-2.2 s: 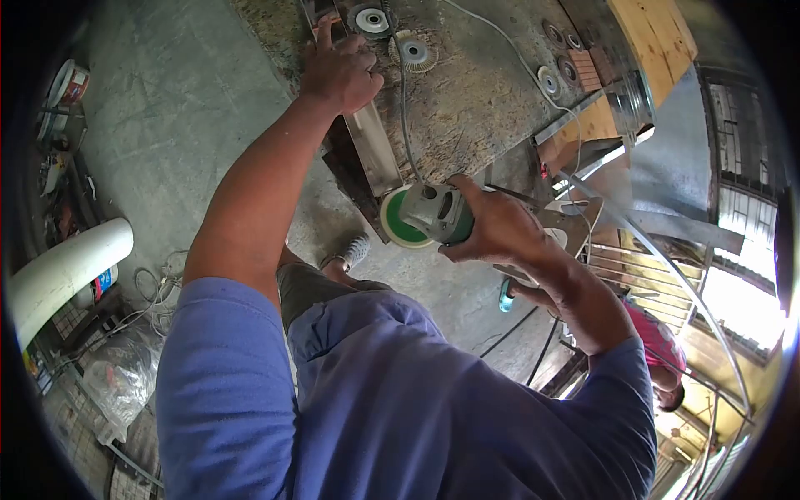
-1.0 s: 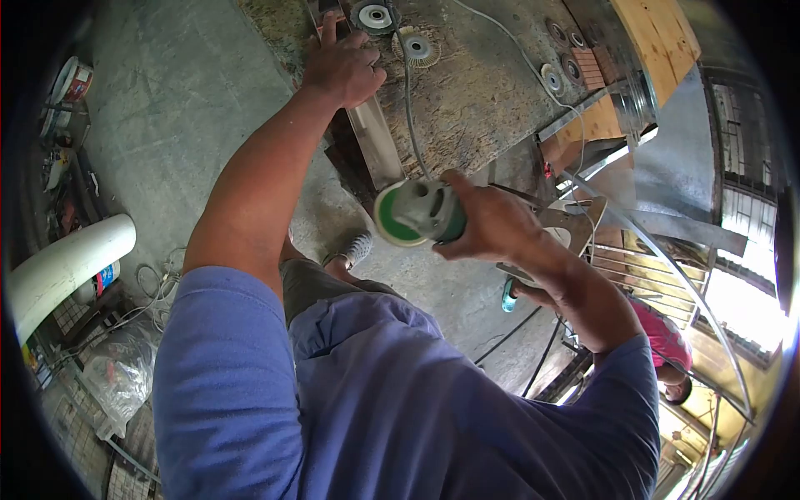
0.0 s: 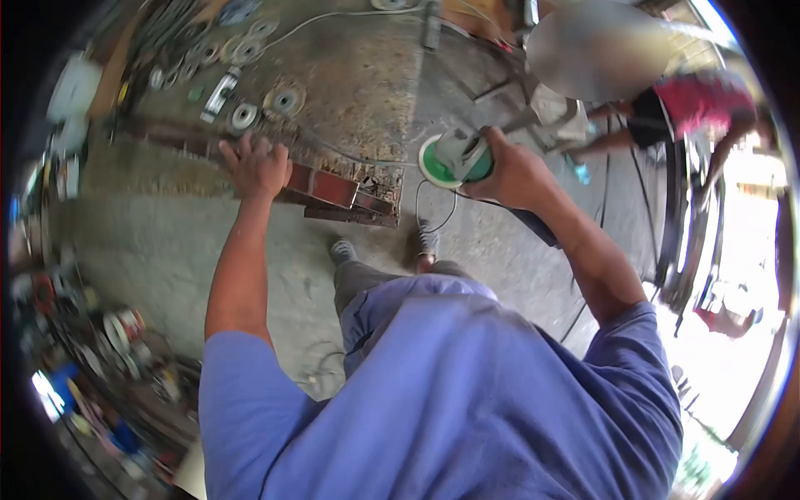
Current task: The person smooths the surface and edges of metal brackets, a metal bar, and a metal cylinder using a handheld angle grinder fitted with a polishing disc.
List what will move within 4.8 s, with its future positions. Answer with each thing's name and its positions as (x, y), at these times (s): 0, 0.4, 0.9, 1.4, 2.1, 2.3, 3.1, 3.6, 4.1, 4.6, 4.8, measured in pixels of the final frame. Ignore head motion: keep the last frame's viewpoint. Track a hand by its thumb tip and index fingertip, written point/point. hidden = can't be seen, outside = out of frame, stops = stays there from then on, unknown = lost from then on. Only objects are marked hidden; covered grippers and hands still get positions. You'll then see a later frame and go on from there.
green angle grinder with polishing disc: (472, 159) (489, 281) (455, 330) (398, 260) (388, 213) (379, 223) (400, 218) (388, 217) (369, 226) (364, 227) (354, 249)
square steel tube with bracket: (281, 172) (278, 173) (289, 158) (279, 176) (274, 176) (279, 175) (280, 173) (281, 175) (276, 176) stops
left hand: (282, 149)/(269, 149) (291, 194)/(292, 152) (300, 172)/(307, 141) (290, 191)/(281, 165) (276, 152)/(270, 151) stops
right hand: (471, 191)/(486, 139) (471, 284)/(505, 270) (434, 334)/(473, 324) (391, 297)/(427, 248) (409, 243)/(392, 185) (405, 243)/(378, 191) (425, 240)/(394, 188) (410, 245)/(392, 188) (380, 259)/(379, 192) (360, 261)/(384, 201) (360, 283)/(380, 225)

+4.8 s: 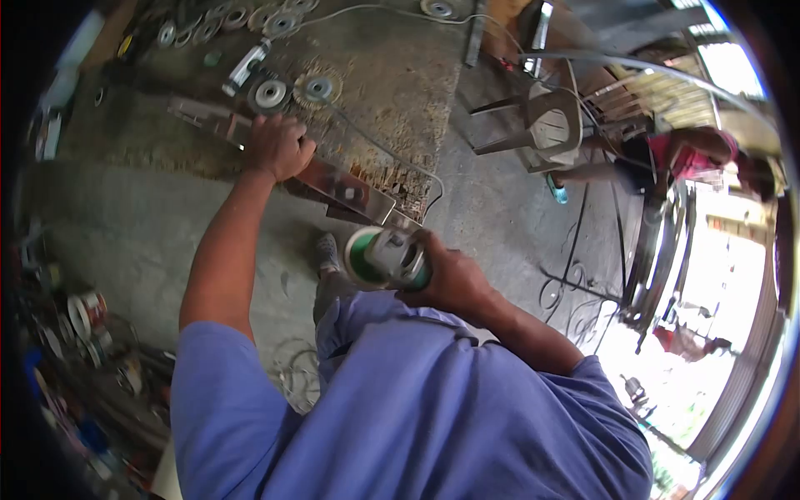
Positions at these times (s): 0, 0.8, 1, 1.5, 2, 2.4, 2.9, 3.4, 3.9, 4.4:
green angle grinder with polishing disc: (398, 259) (510, 306) (492, 305) (502, 309) (489, 300) (415, 300) (431, 285) (462, 273) (443, 314) (445, 260)
square steel tube with bracket: (298, 165) (295, 165) (295, 165) (305, 180) hidden hidden hidden hidden (218, 203) (222, 180)
left hand: (308, 139)/(297, 138) (296, 221)/(293, 219) (320, 251)/(316, 246) (340, 202)/(352, 173) unknown
right hand: (404, 294)/(423, 237) (524, 308)/(509, 287) (508, 305)/(487, 290) (519, 311)/(490, 294) (516, 302)/(493, 281) (448, 307)/(410, 278) (467, 290)/(427, 256) (499, 275)/(457, 243) (469, 325)/(438, 288) (476, 262)/(438, 234)

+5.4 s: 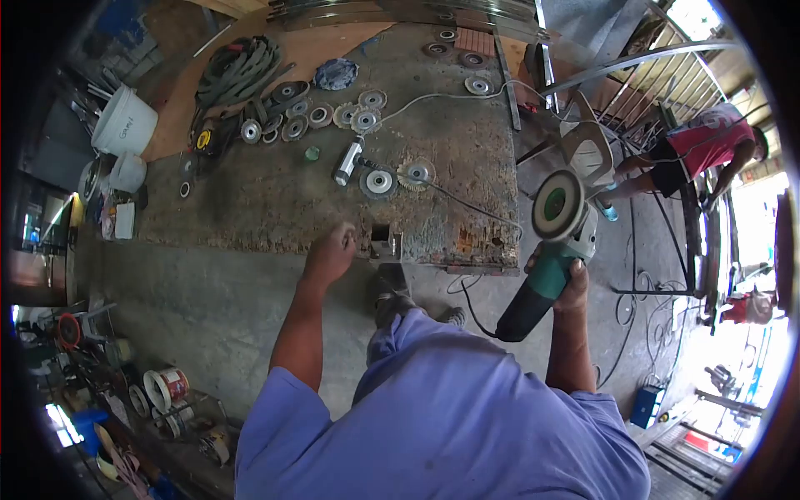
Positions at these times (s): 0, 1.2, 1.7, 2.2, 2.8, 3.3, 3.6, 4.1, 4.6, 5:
green angle grinder with polishing disc: (552, 262) (546, 263) (540, 272) (540, 262) (564, 281) (564, 276) (557, 281) (549, 275) (549, 282) (543, 277)
green polishing compound block: (312, 154) (312, 154) (311, 152) (436, 201) (536, 239) (529, 268) (314, 133) (309, 205) stops
white power strip: (349, 161) (349, 161) (349, 161) (349, 161) (349, 161) (349, 161) (349, 161) (361, 154) (384, 135) (366, 162)
left hand: (354, 239)/(351, 228) (388, 167)/(379, 154) (323, 151)/(314, 140) (435, 219)/(430, 170) (551, 254)/(532, 223) (539, 283)/(533, 245) (332, 133)/(312, 121) (382, 171)/(379, 162) (402, 134)/(391, 129) (384, 168)/(378, 161)
right hand: (580, 265)/(546, 241) (553, 257)/(551, 237) (562, 270)/(540, 256) (533, 265)/(556, 233) (545, 295)/(582, 267) (558, 275)/(575, 252) (585, 286)/(549, 259) (568, 280)/(542, 259) (563, 288)/(540, 272) (558, 279)/(533, 265)

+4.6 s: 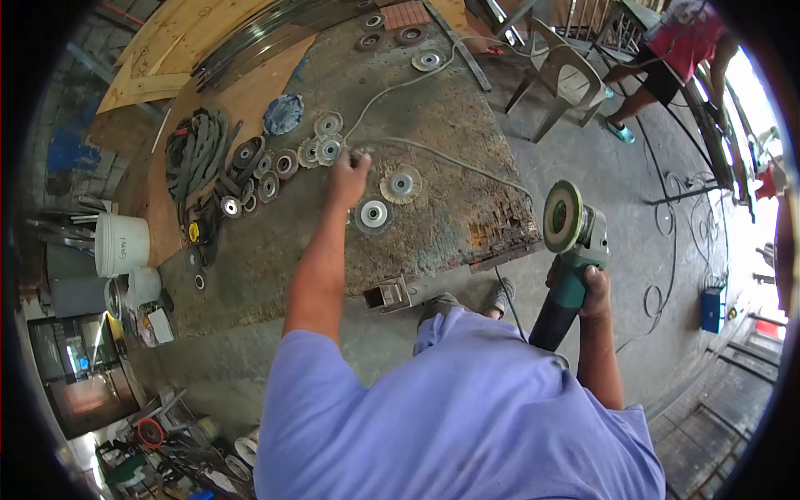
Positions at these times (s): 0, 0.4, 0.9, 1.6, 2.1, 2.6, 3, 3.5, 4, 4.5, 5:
green angle grinder with polishing disc: (574, 265) (567, 259) (571, 261) (569, 261) (574, 262) (573, 261) (567, 258) (594, 233) (574, 231) (546, 234) (498, 238)
white power strip: (352, 160) (347, 193) (363, 205) (348, 210) (348, 210) (346, 207) (347, 200) (352, 214) stops
left hand: (367, 155)/(355, 152) (367, 192)/(358, 188) (352, 186)/(352, 191) (341, 186)/(340, 195) (338, 189)/(334, 198) (328, 197)/(331, 215) (343, 195)/(336, 200) (241, 209)/(258, 198) outside outside (497, 461)/(512, 437)
right hand: (590, 271)/(562, 253) (583, 260)/(553, 245) (588, 263)/(558, 247) (586, 261)/(558, 246) (583, 261)/(568, 250) (583, 255)/(569, 246) (570, 251)/(565, 239) (587, 236)/(604, 206) (565, 240)/(573, 187) (532, 260)/(534, 184) (524, 274)/(478, 197)

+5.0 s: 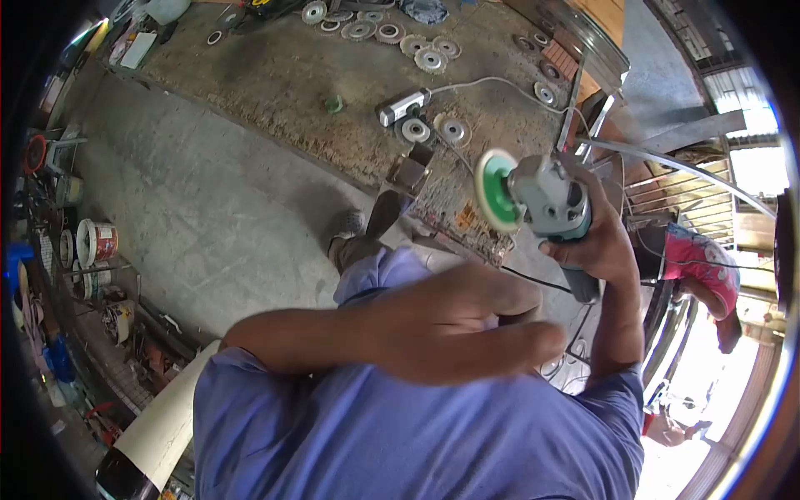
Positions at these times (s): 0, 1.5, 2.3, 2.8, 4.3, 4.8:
green angle grinder with polishing disc: (552, 206) (482, 186) (504, 181) (473, 183) (478, 160) (473, 173)
left hand: (545, 354)/(515, 358) (533, 196)/(564, 202) (542, 310)/(536, 300) (404, 220)/(387, 172) stops
right hand: (544, 248)/(566, 170) (528, 209)/(486, 134) (541, 223)/(520, 140) (515, 223)/(487, 145) (518, 198)/(485, 124) (511, 200)/(484, 132)

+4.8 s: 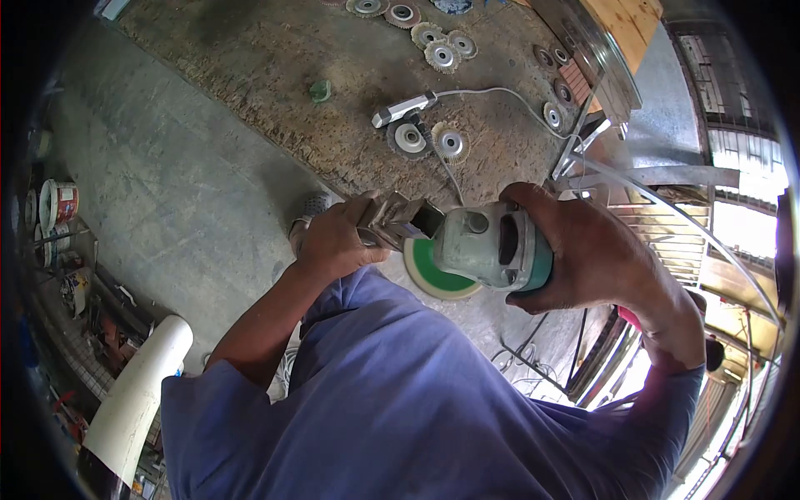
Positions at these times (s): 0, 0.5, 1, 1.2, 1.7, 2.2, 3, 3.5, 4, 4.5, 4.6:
green angle grinder with polishing disc: (488, 249) (516, 237) (493, 236) (525, 212) (513, 340) (450, 415) (464, 388) (466, 350) (473, 345) (489, 353) (502, 362)
square steel tube with bracket: (390, 221) (394, 222) (395, 222) (391, 221) (402, 232) (421, 264) (438, 266) (439, 270) stops
left hand: (383, 253)/(371, 191) (386, 253)/(373, 195) (389, 252)/(379, 200) (389, 252)/(379, 210) (376, 260)/(403, 211) (386, 280)/(424, 249) (401, 281)/(425, 253) (403, 281)/(425, 243) (403, 275)/(430, 246) (399, 279)/(422, 247) (399, 277)/(420, 249)
right hand: (521, 290)/(511, 202) (543, 292)/(545, 195) (522, 292)/(521, 196) (534, 266)/(551, 189) (495, 346)/(524, 334) (436, 415)/(467, 411) (435, 428)/(501, 385) (450, 406)/(506, 353) (461, 398)/(510, 354) (468, 409)/(524, 363) (480, 414)/(535, 370)

